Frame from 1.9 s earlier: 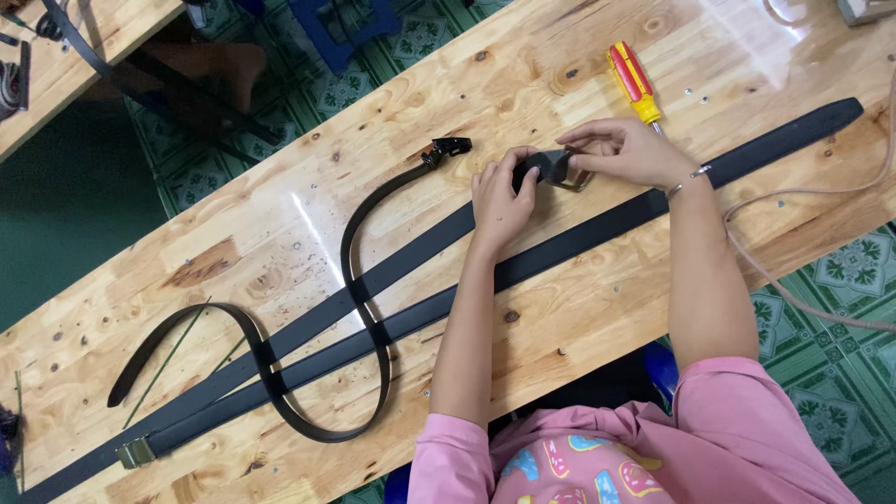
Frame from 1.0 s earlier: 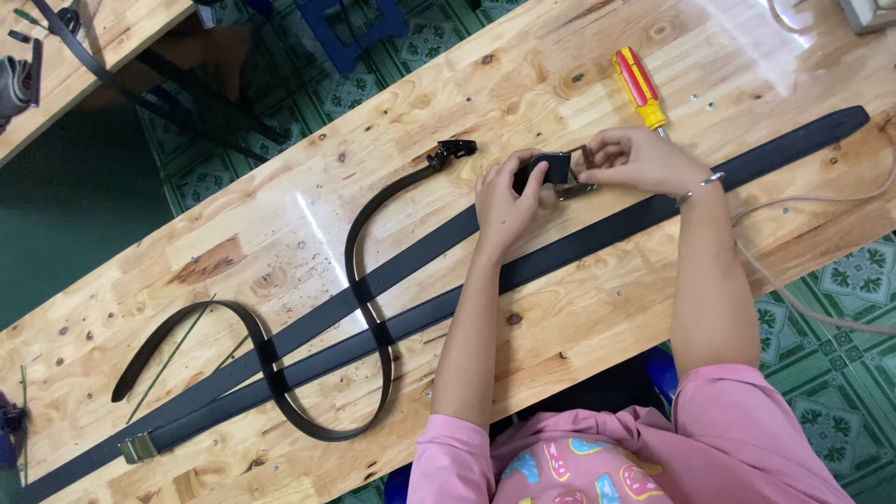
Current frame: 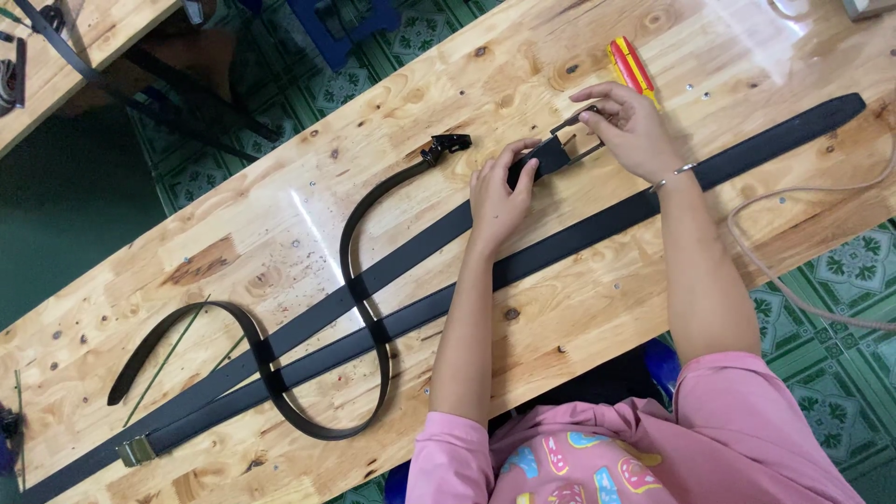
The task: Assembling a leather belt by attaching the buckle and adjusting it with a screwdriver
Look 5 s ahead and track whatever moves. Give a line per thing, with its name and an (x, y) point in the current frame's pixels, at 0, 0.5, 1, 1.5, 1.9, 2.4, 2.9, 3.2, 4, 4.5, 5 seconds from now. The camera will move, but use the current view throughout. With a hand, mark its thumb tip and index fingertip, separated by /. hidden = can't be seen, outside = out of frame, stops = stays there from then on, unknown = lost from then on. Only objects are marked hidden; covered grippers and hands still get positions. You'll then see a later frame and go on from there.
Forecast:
square metal pin buckle: (580, 134) (576, 136) (569, 139) (565, 136) (572, 151) (566, 151) stops
left hand: (534, 161)/(541, 144) (528, 158)/(539, 140) (536, 161)/(539, 152) (537, 165)/(538, 159) stops
right hand: (580, 116)/(573, 100) (546, 158)/(547, 113) (542, 140)/(545, 128) (537, 133)/(538, 125) (544, 164)/(546, 155) (543, 163)/(546, 156) (539, 165)/(546, 162) (541, 166)/(547, 163) (547, 168)/(549, 166) (542, 166)/(542, 157) (538, 167)/(543, 156)

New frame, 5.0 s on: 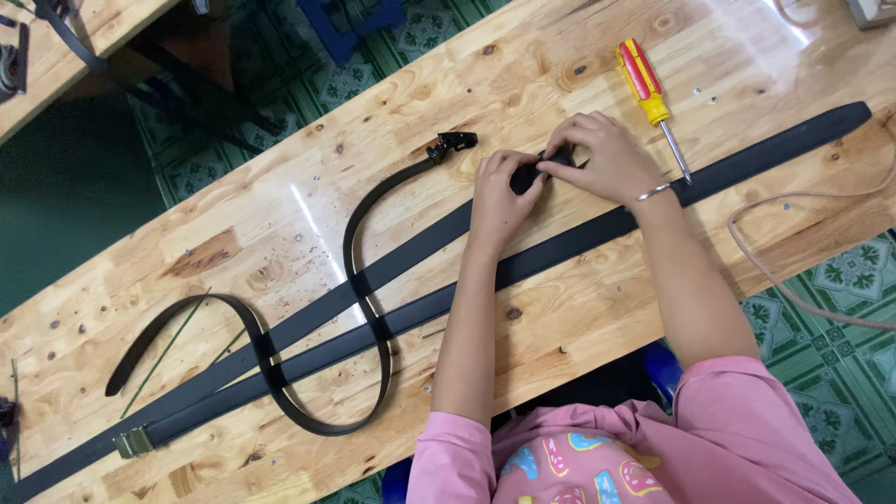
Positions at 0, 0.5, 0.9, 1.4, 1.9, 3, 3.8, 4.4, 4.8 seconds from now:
yellow and red screwdriver: (650, 98) (650, 98) (642, 85) (655, 63) (622, 88) (580, 113) (596, 98) (588, 91) (589, 88)
left hand: (543, 175)/(538, 159) (543, 175)/(536, 158) (549, 166)/(544, 163) (535, 174)/(549, 160) (558, 175)/(539, 155) stops
right hand: (544, 167)/(549, 156) (545, 169)/(549, 161) (604, 92)/(631, 74) (654, 63)/(647, 67) (602, 106)/(613, 90) (556, 135)/(572, 103) (571, 129)/(575, 98) (561, 125)/(576, 93) (570, 132)/(565, 98)

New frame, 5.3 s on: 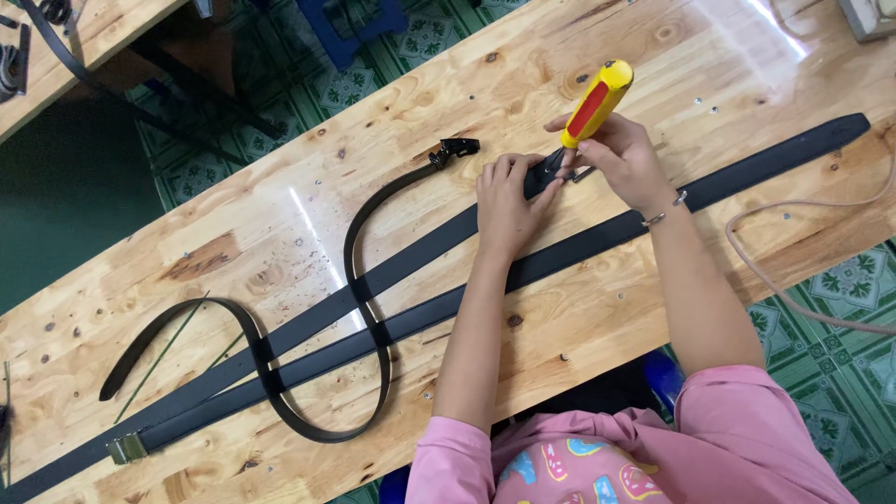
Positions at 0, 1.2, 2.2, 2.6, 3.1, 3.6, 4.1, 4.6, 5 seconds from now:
yellow and red screwdriver: (588, 115) (596, 110) (595, 106) (606, 97) (613, 85) (608, 108) (572, 101) (576, 120) (584, 124)
right hand: (575, 144)/(570, 123) (562, 147)/(583, 108) (571, 143)/(582, 105) (566, 135)/(593, 93) (587, 119)/(594, 87) (561, 132)/(574, 102) (553, 101)/(548, 50) (593, 128)/(566, 69) (588, 130)/(570, 88)

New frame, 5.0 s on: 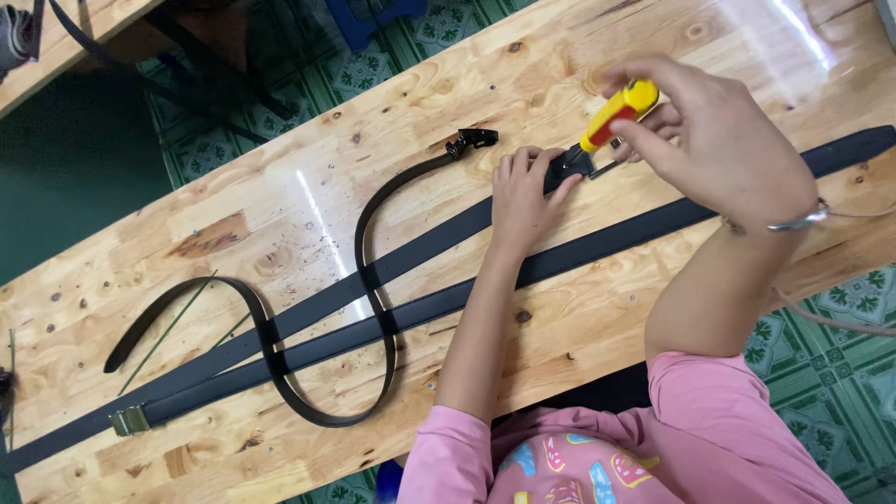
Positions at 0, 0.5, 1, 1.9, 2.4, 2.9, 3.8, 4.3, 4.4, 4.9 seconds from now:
yellow and red screwdriver: (612, 120) (617, 111) (594, 119) (605, 114) (617, 116) (622, 106) (620, 105) (605, 115) (609, 117) (617, 125)
right hand: (616, 127)/(600, 82) (611, 90)/(609, 76) (593, 151)/(591, 104) (571, 104)/(606, 98) (616, 137)/(617, 83) (602, 84)/(629, 72) (619, 126)/(630, 65) (588, 131)/(590, 76) (585, 113)/(617, 70) (595, 115)/(636, 72)

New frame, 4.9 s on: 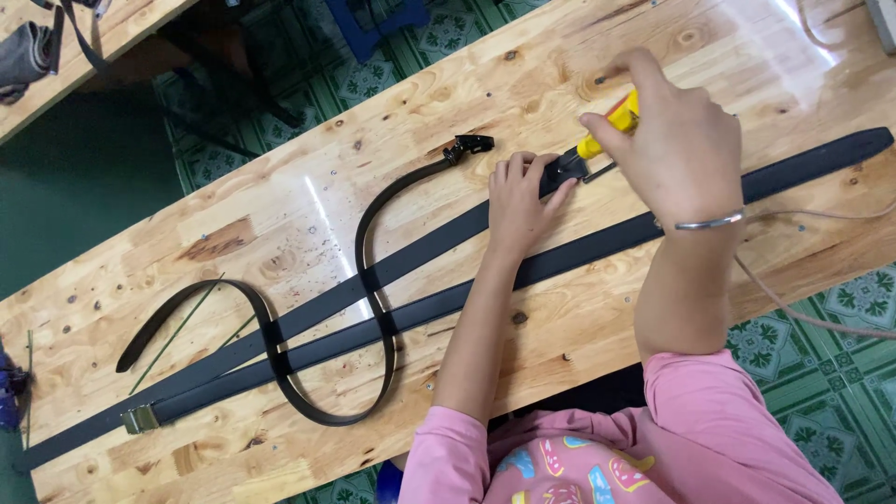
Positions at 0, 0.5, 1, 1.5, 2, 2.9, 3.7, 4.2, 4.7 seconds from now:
yellow and red screwdriver: (605, 129) (593, 130) (601, 120) (602, 119) (603, 130) (578, 117) (593, 138) (599, 117) (593, 127)
right hand: (583, 119)/(622, 77) (594, 157)/(583, 93) (577, 109)/(611, 80) (593, 108)/(612, 87) (580, 110)/(606, 116) (585, 132)/(558, 96) (578, 152)/(579, 126) (607, 131)/(598, 88) (599, 142)/(588, 103)

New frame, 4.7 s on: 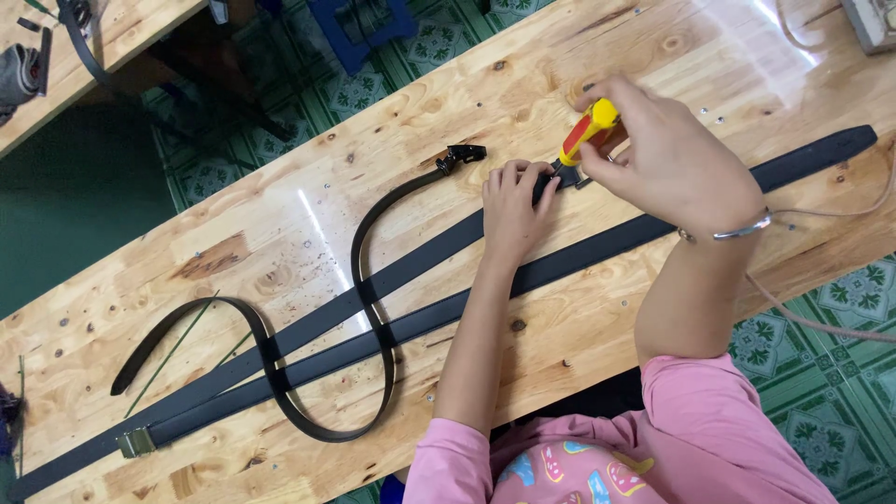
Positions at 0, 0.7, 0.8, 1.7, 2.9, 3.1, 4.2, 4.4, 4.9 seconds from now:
black leather belt strap: (321, 318) (321, 319) (321, 320) (319, 319) (302, 330) stops
left hand: (557, 182)/(549, 171) (553, 181)/(552, 170) (555, 182)/(549, 166) (566, 186)/(546, 163) (532, 171)/(522, 154) (556, 424)/(535, 404) outside outside outside
right hand: (590, 151)/(578, 112) (597, 120)/(578, 80) (605, 131)/(586, 89) (577, 150)/(566, 92) (603, 118)/(583, 90) (589, 133)/(583, 73) (609, 124)/(593, 79) (614, 126)/(595, 88) (604, 130)/(584, 97)

